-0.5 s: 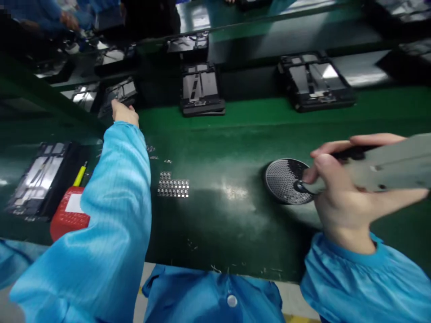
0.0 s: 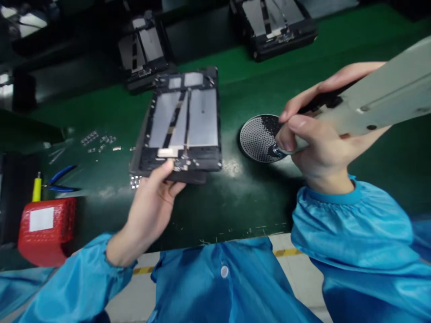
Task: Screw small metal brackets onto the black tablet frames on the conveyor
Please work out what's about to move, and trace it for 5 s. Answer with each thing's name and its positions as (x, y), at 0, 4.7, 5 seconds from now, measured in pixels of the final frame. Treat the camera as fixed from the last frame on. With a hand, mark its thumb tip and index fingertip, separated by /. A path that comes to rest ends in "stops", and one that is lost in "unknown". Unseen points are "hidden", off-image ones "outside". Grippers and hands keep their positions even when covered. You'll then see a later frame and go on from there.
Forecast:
grey electric screwdriver: (370, 97) (160, 159) (157, 161)
black tablet frame: (185, 121) (203, 153) (203, 153)
left hand: (172, 156)/(171, 151) (192, 178)/(186, 171) (194, 178)/(185, 173)
right hand: (286, 125)/(319, 93) (146, 160)/(145, 133) (149, 159)/(137, 142)

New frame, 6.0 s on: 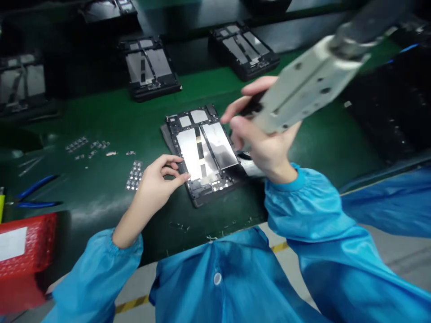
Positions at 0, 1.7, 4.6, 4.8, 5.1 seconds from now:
grey electric screwdriver: (303, 88) (173, 168) hidden (279, 120) (326, 93)
black tablet frame: (150, 66) (150, 66) hidden (56, 84) (75, 71)
left hand: (192, 176)/(182, 163) (190, 172)/(189, 169) unknown
right hand: (225, 122)/(237, 93) (120, 190)/(137, 136) unknown

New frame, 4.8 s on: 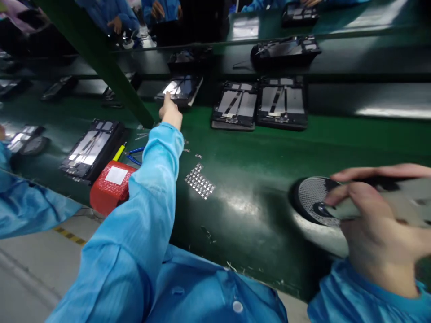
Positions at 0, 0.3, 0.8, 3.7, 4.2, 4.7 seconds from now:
grey electric screwdriver: (391, 202) outside outside hidden hidden (232, 167)
black tablet frame: (181, 90) (201, 89) (267, 178) (258, 179) stops
left hand: (198, 93)/(183, 92) (194, 101)/(192, 105) (252, 222)/(244, 226) (227, 192)/(231, 171) (228, 192)/(229, 177) (228, 192)/(227, 179)
right hand: (337, 185)/(371, 176) (363, 187)/(396, 178) (387, 194)/(426, 189) unknown

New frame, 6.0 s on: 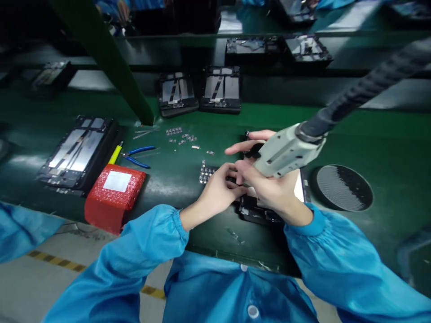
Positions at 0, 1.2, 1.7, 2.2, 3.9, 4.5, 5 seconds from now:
grey electric screwdriver: (284, 153) outside (403, 179) (299, 173) hidden hidden outside
black tablet frame: (222, 89) (222, 89) (222, 89) (222, 89) (222, 89) (222, 89) (188, 73)
left hand: (252, 191)/(242, 175) (262, 190)/(253, 173) (252, 188)/(256, 176) (251, 186)/(257, 180) (316, 277)/(297, 226) (233, 96)/(230, 91) (219, 57)/(189, 85)
right hand: (237, 166)/(250, 137) (407, 173)/outside unknown

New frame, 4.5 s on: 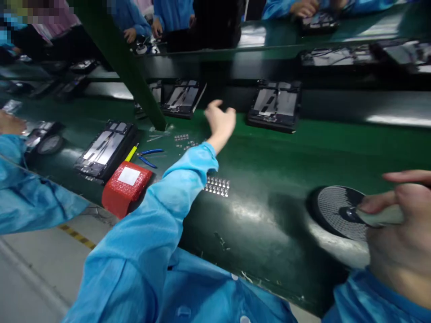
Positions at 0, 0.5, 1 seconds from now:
black tablet frame: (183, 97) (196, 89) (271, 175)
left hand: (239, 109)/(237, 103) (222, 77)/(198, 98) (297, 222)/(279, 220)

